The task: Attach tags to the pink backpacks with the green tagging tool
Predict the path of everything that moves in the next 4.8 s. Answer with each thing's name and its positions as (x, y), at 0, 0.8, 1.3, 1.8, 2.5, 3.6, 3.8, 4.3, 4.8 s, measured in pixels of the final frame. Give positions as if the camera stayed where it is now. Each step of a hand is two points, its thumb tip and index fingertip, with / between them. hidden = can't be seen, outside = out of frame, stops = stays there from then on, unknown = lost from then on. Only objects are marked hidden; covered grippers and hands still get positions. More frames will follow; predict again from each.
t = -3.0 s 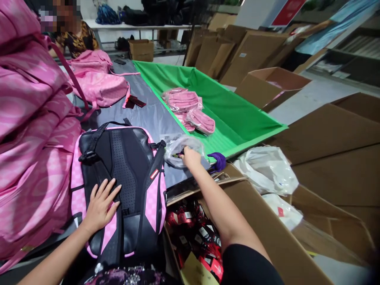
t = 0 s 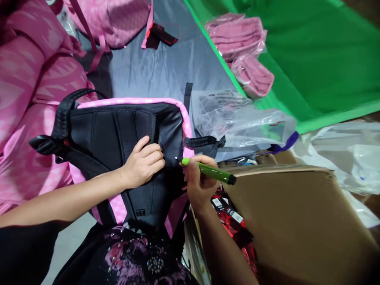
pink checkered shark backpack with black back: (128, 158) (129, 150) (129, 144) (129, 143) (138, 170) hidden (155, 279) (165, 227) (168, 217)
green pen-shaped tool: (208, 170) (197, 159) (198, 157) (198, 158) (201, 165) hidden (175, 265) (184, 237) (202, 202)
left hand: (162, 158)/(164, 162) (165, 162)/(168, 163) (165, 162)/(169, 161) (167, 163)/(171, 160) (166, 157)/(165, 152) unknown
right hand: (191, 161)/(192, 160) (180, 156)/(182, 162) (178, 154)/(182, 162) (181, 153)/(183, 161) (182, 160)/(183, 161) unknown

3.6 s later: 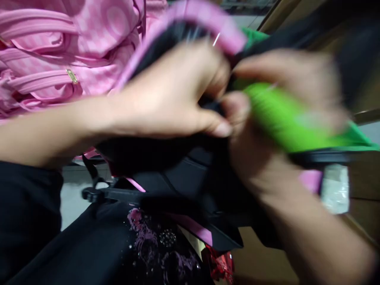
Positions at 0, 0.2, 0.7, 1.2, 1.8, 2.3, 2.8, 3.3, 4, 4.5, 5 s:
pink checkered shark backpack with black back: (199, 150) (186, 179) (185, 172) (186, 169) (193, 166) (194, 166) (194, 164) (192, 164) stops
green pen-shaped tool: (285, 119) (203, 165) (203, 167) (215, 152) (215, 147) (212, 148) (210, 147) (207, 146) stops
left hand: (215, 135)/(202, 119) (189, 143)/(186, 143) (192, 141)/(217, 119) (194, 140)/(214, 122) (197, 139)/(211, 121) (198, 136)/(212, 121) (203, 134)/(211, 120) (199, 135)/(211, 120) (199, 133)/(208, 118) stops
right hand: (228, 108)/(225, 86) (193, 148)/(193, 139) (195, 162)/(191, 152) (203, 150)/(203, 143) (206, 149)/(202, 144) (206, 151)/(201, 145) (205, 148)/(199, 147) (204, 147)/(201, 148) (201, 143)/(200, 146) stops

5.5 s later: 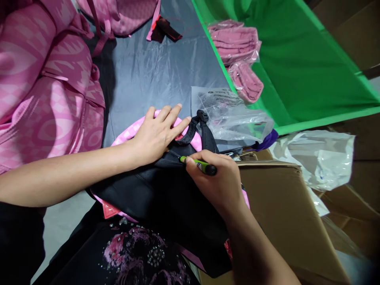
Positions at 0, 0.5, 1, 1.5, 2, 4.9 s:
pink checkered shark backpack with black back: (169, 192) (174, 198) (172, 196) (160, 190) (159, 190) (154, 177)
green pen-shaped tool: (199, 165) (172, 170) (155, 162) (152, 157) (151, 156) hidden
clear plastic bag: (232, 117) (232, 117) (232, 117) (232, 117) (232, 117) (218, 114)
left hand: (167, 144)/(189, 118) (134, 145)/(164, 115) (128, 142)/(146, 107) (130, 139)/(147, 107) (129, 137)/(147, 108) (133, 136)/(148, 105)
right hand: (187, 158)/(186, 164) (163, 166)/(160, 167) (147, 162)/(145, 159) (143, 155)/(143, 153) (143, 155)/(141, 152) (197, 100)/(199, 99)

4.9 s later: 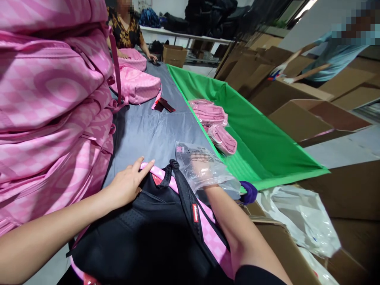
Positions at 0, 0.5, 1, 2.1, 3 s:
pink checkered shark backpack with black back: (153, 234) (154, 238) (156, 243) (151, 273) (148, 254)
clear plastic bag: (206, 170) (206, 170) (206, 174) (204, 178) (204, 178)
left hand: (136, 185)/(153, 161) (136, 187)/(152, 161) (136, 187)/(153, 161) (146, 218)/(146, 214) (125, 212)/(122, 189)
right hand: (189, 157)/(191, 156) (189, 163)/(191, 158) (195, 171)/(195, 169) (169, 218)/(167, 221) unknown

